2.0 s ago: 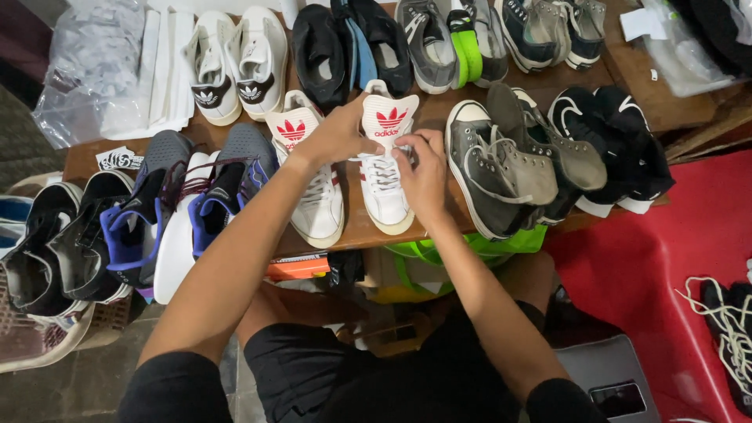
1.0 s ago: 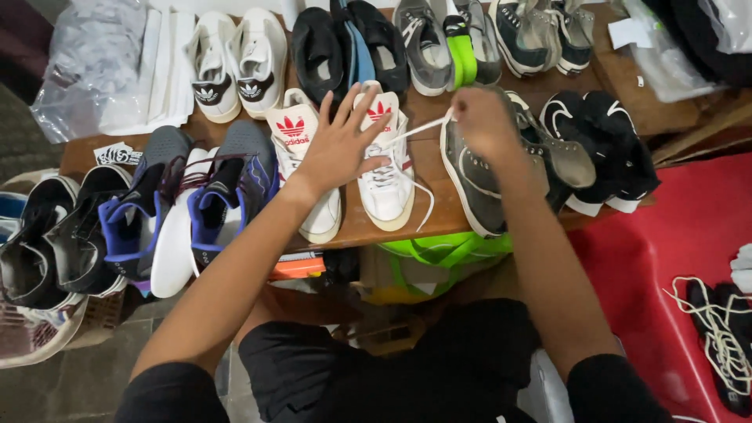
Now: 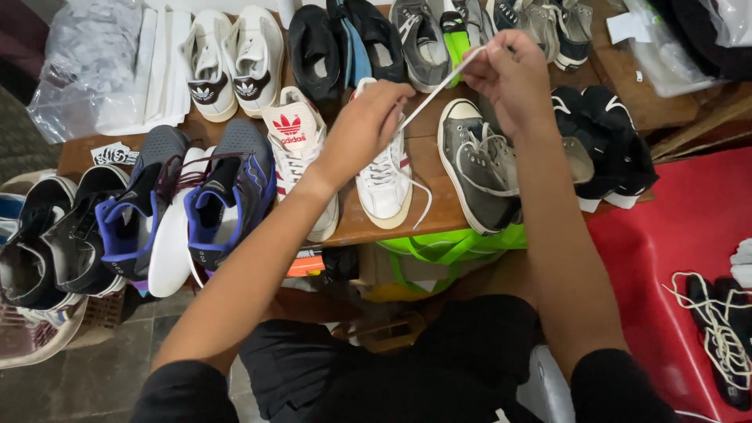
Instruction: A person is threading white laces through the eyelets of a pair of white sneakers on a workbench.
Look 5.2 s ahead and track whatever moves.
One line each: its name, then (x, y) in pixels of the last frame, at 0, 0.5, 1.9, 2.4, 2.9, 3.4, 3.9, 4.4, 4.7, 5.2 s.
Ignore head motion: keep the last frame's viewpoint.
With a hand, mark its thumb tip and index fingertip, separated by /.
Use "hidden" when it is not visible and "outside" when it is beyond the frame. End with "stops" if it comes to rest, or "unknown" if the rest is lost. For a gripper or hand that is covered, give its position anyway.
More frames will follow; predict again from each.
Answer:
white shoelace: (430, 99) (447, 99) (424, 133) (405, 153) (398, 151) (394, 152) stops
left hand: (401, 106)/(413, 95) (439, 98)/(445, 98) (418, 141)/(427, 135) (386, 124)/(393, 120) (391, 137)/(394, 132) (390, 136)/(389, 135) (334, 96)/(341, 107) (378, 108)/(364, 84) (377, 106)/(369, 94) (384, 122)/(373, 109)
right hand: (489, 47)/(486, 54) (470, 62)/(473, 64) (452, 103)/(450, 93) (422, 127)/(419, 130) (414, 132)/(415, 140) (407, 131)/(405, 123) (396, 115)/(401, 127) (393, 121)/(394, 127) (395, 108)/(398, 107) (406, 95)/(404, 101)

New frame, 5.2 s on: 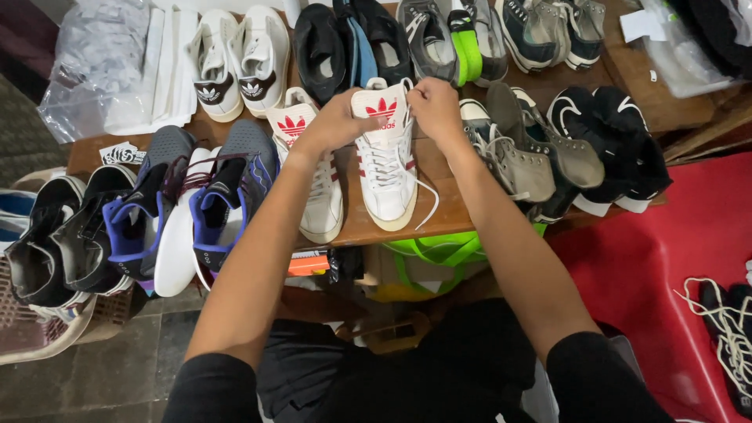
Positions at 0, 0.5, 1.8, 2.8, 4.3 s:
white shoelace: (395, 153) (396, 153) (419, 164) (390, 160) (388, 161)
left hand: (389, 124)/(378, 110) (390, 134)/(388, 128) (361, 147)/(377, 139) (388, 118)/(377, 91) (381, 147)/(384, 125)
right hand: (412, 96)/(410, 102) (416, 90)/(410, 97) (461, 205)/(439, 198) (404, 145)/(401, 145) (403, 145)/(403, 147)

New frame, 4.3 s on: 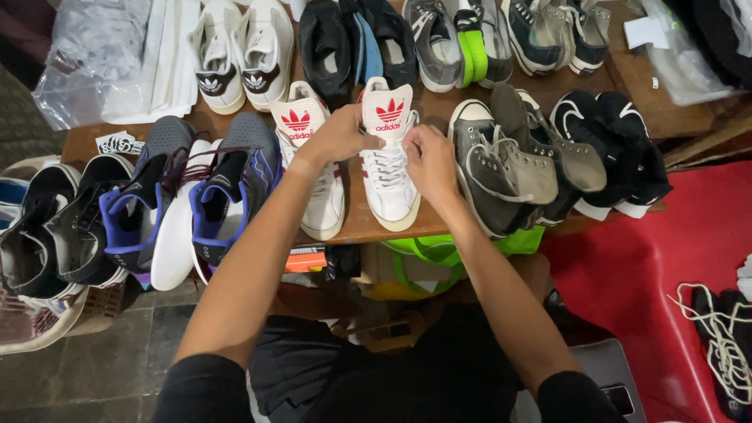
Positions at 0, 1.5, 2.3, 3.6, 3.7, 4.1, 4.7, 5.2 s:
left hand: (386, 145)/(389, 123) (382, 145)/(392, 117) (381, 143)/(387, 117) (384, 143)/(381, 140) (382, 140)/(377, 141) (383, 138)/(378, 142) (380, 133)/(379, 134) (384, 126)/(367, 101)
right hand: (407, 144)/(408, 146) (400, 143)/(400, 148) (400, 150)/(396, 147) (385, 126)/(371, 113) (384, 126)/(368, 107) (381, 131)/(369, 110) (383, 132)/(375, 113) (411, 104)/(409, 91)

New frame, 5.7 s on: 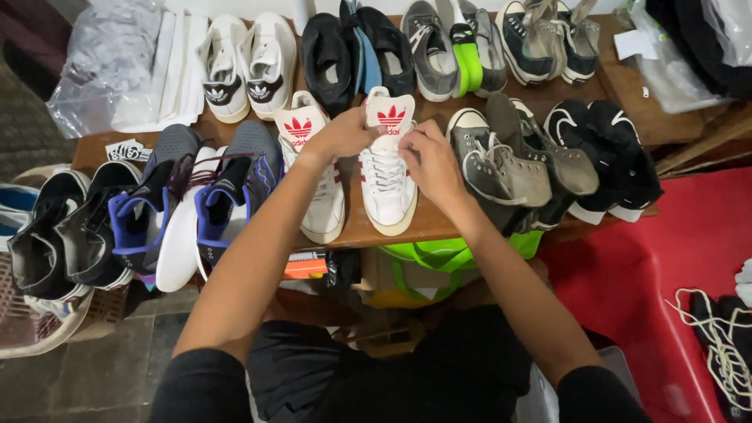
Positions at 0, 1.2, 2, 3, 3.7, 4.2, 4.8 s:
white shoelace: (389, 165) (380, 163) (385, 157) (359, 163) (373, 171) stops
left hand: (390, 128)/(389, 117) (382, 124)/(383, 119) (387, 128)/(384, 129) (375, 116)/(365, 102) (374, 157)/(369, 147) (361, 148)/(362, 144) (372, 146)/(365, 152)
right hand: (404, 151)/(404, 148) (380, 144)/(382, 144) (351, 155)/(352, 158) (289, 192)/(278, 189) (401, 141)/(403, 145) (394, 151)/(396, 152) (391, 154)/(390, 153)

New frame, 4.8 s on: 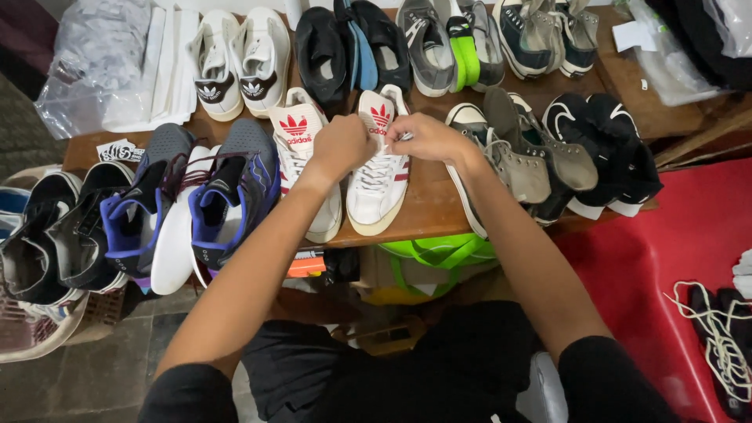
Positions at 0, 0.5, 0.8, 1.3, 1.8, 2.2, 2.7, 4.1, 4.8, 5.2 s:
white Adidas sneaker with red stripes: (377, 165) (379, 166) (382, 165) (387, 164) (386, 164) (386, 163) (403, 163) stops
white shoelace: (374, 167) (375, 166) (379, 164) (384, 162) (384, 162) (373, 152) (355, 140) (376, 165) stops
left hand: (369, 143)/(362, 149) (371, 146)/(373, 147) (368, 149)/(373, 152) (372, 147)/(375, 149) (374, 141)/(373, 141) (343, 138)/(345, 138) (297, 130)/(300, 127) (364, 146)/(365, 140) (368, 150)/(371, 147) (366, 147)/(367, 149)
right hand: (388, 151)/(388, 150) (383, 147)/(383, 147) (390, 150)/(387, 147) (394, 146)/(396, 146) (395, 148)/(397, 148) (399, 142)/(402, 145) (413, 141)/(418, 142) (386, 137)/(379, 129) stops

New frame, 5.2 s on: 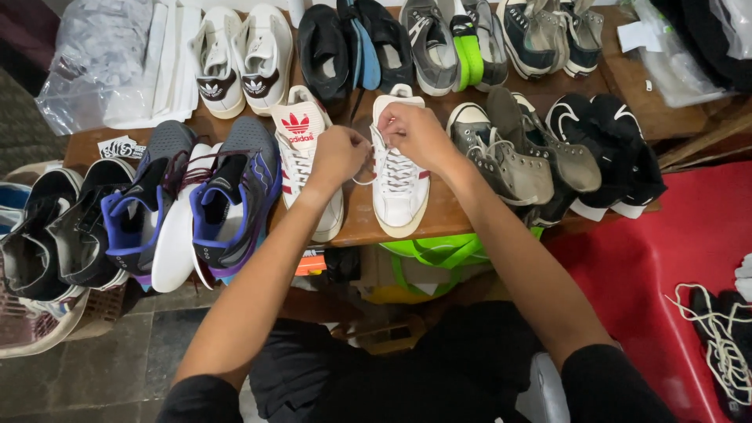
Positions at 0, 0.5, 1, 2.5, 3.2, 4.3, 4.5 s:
white shoelace: (380, 166) (383, 163) (386, 164) (392, 105) (400, 153) (395, 164) (395, 164)
left hand: (368, 146)/(369, 148) (369, 144)/(371, 150) (369, 144)/(370, 142) (388, 131)/(391, 117) (370, 107)/(368, 96) (348, 189)/(301, 156) (347, 221)/(304, 168)
right hand: (389, 140)/(379, 129) (387, 141)/(377, 128) (384, 145)/(376, 132) (417, 51)/(405, 50) (411, 125)/(400, 89) (385, 187)/(426, 141) (374, 205)/(421, 152)

